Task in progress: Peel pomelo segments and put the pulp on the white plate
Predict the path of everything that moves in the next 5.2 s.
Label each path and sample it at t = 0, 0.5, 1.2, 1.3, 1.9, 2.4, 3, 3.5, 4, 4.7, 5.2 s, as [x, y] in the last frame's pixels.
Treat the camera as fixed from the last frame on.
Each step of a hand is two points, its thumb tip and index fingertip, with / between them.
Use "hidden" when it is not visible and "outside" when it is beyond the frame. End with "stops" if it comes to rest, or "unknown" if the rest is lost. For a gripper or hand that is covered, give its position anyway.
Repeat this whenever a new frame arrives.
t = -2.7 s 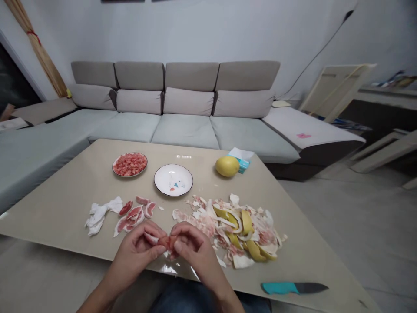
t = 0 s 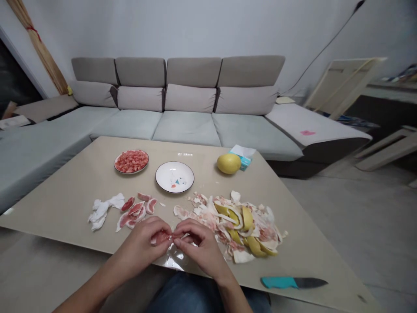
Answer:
small pink pulp piece: [177, 237] [177, 237] [182, 246] [191, 243] [186, 240] [183, 239] [189, 238] [184, 238] [181, 235] [177, 231] [181, 234]
left hand: [170, 239]/[172, 239] [170, 238]/[175, 244] [172, 244]/[173, 249] [169, 239]/[170, 244] [178, 239]/[184, 240] [174, 242]/[179, 248] [171, 235]/[176, 238] [180, 240]/[184, 234] [182, 235]/[180, 235] [175, 222]/[176, 228] [169, 216]/[171, 225]
right hand: [173, 240]/[173, 236] [177, 241]/[177, 236] [189, 244]/[187, 237] [194, 240]/[191, 234] [190, 240]/[188, 233] [185, 243]/[184, 233] [193, 240]/[190, 228] [183, 243]/[185, 226] [179, 239]/[178, 234] [180, 235]/[180, 228] [183, 234]/[183, 226]

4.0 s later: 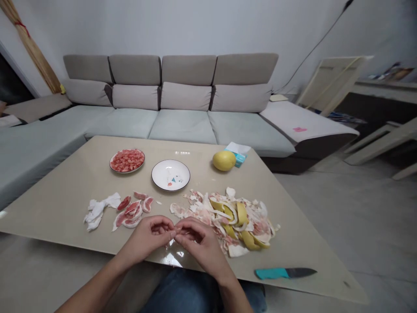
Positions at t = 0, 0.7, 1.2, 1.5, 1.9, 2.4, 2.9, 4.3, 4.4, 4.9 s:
pink pomelo segment: hidden [160, 234] [157, 232] [149, 230] [144, 232] [144, 232] [138, 239] [167, 240] [165, 239] [163, 236]
small pink pulp piece: [177, 232] [173, 228] [176, 230] [187, 216] [184, 215] [183, 198] [172, 183] stops
left hand: [177, 231]/[175, 232] [170, 219]/[172, 224] [165, 213]/[167, 222] [166, 202]/[167, 207] [168, 174]/[168, 174] [149, 217]/[151, 215] [139, 241]/[142, 218] [175, 246]/[176, 235] [173, 247]/[173, 234] [171, 244]/[170, 227]
right hand: [175, 235]/[174, 231] [175, 231]/[176, 225] [178, 230]/[178, 223] [188, 215]/[187, 210] [183, 212]/[185, 210] [180, 196]/[180, 197] [177, 184]/[177, 185] [189, 235]/[186, 243] [191, 233]/[188, 242] [195, 229]/[190, 225]

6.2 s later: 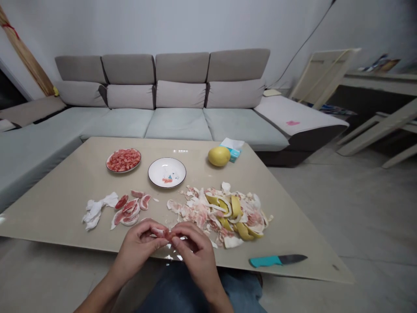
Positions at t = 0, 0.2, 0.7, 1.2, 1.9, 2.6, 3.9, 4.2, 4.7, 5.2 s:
left hand: [167, 240]/[165, 234] [165, 237]/[163, 230] [165, 239]/[163, 229] [163, 238]/[161, 229] [168, 250]/[167, 234] [172, 241]/[175, 247] [175, 239]/[176, 241] [173, 232]/[172, 243] [169, 235]/[172, 239] [167, 230]/[168, 238]
right hand: [174, 237]/[170, 235] [177, 235]/[175, 233] [177, 233]/[175, 228] [180, 231]/[175, 226] [175, 235]/[174, 232] [175, 233]/[174, 230] [181, 227]/[177, 224] [177, 230]/[175, 225] [174, 233]/[175, 229] [177, 236]/[175, 231]

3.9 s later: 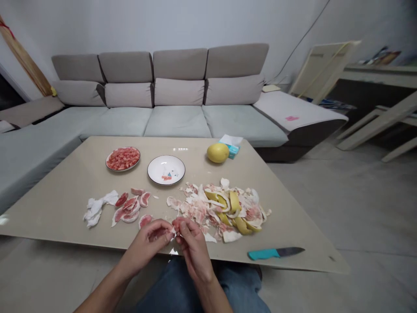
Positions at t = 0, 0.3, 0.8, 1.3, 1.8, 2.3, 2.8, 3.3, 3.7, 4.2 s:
small pink pulp piece: [177, 226] [174, 227] [173, 229] [174, 233] [173, 232] [169, 231] [174, 237] [181, 232] [178, 234] [167, 236]
left hand: [174, 233]/[175, 235] [172, 227]/[172, 237] [168, 230]/[172, 234] [166, 225]/[167, 233] [166, 224]/[167, 232] [166, 226]/[166, 235] [163, 226]/[161, 235] [161, 221]/[160, 223] [164, 222]/[163, 224] [165, 228]/[166, 230]
right hand: [180, 221]/[176, 220] [176, 225]/[174, 220] [173, 228]/[174, 224] [176, 230]/[174, 226] [176, 230]/[172, 226] [172, 234]/[171, 222] [175, 235]/[175, 232] [185, 226]/[179, 221] [171, 231]/[167, 222] [168, 230]/[163, 235]

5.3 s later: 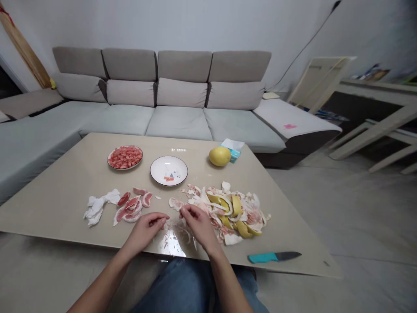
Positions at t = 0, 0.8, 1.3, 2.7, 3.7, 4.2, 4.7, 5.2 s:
pink pomelo segment: hidden hidden hidden [170, 225] [164, 225] [166, 228] [161, 224] [155, 224]
small pink pulp piece: [182, 212] [172, 171] [174, 174] [174, 178] stops
left hand: [166, 219]/[170, 220] [157, 219]/[155, 228] [158, 219]/[159, 225] [170, 222]/[174, 216] [174, 227]/[173, 216] [174, 230]/[175, 226] [172, 226]/[170, 220] [172, 219]/[168, 217]
right hand: [182, 206]/[181, 215] [172, 172]/[173, 170] [173, 174]/[175, 171] [176, 233]/[179, 201] [177, 232]/[174, 223] [175, 234]/[176, 231] [176, 227]/[176, 219] [176, 225]/[175, 220]

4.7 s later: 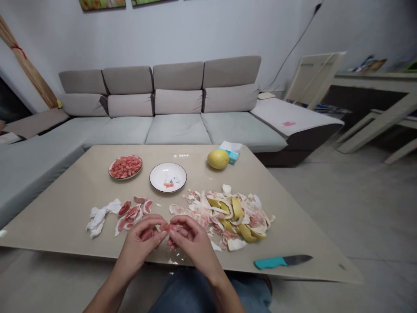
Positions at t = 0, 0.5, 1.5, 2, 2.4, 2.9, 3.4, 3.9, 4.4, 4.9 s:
pink pomelo segment: [158, 230] [153, 231] [149, 246] [150, 237] [151, 231] [151, 231] hidden hidden hidden hidden
small pink pulp piece: hidden hidden [162, 235] [158, 228] [160, 200] [173, 186] stops
pink pulp piece with membrane: hidden hidden [173, 233] [171, 233] [176, 226] [186, 215] [179, 219] [174, 226] stops
left hand: [167, 231]/[166, 226] [167, 224]/[164, 223] [164, 231]/[162, 227] [154, 229]/[153, 224] [162, 199]/[161, 200] [176, 187]/[174, 194] [178, 219]/[174, 228] [172, 218]/[164, 230] [168, 219]/[162, 230] [172, 220]/[165, 232]
right hand: [170, 232]/[171, 224] [170, 230]/[170, 226] [174, 232]/[172, 227] [170, 233]/[168, 228] [175, 224]/[173, 221] [185, 213]/[185, 211] [179, 221]/[178, 216] [175, 226]/[174, 222] [176, 229]/[174, 225] [179, 227]/[172, 219]

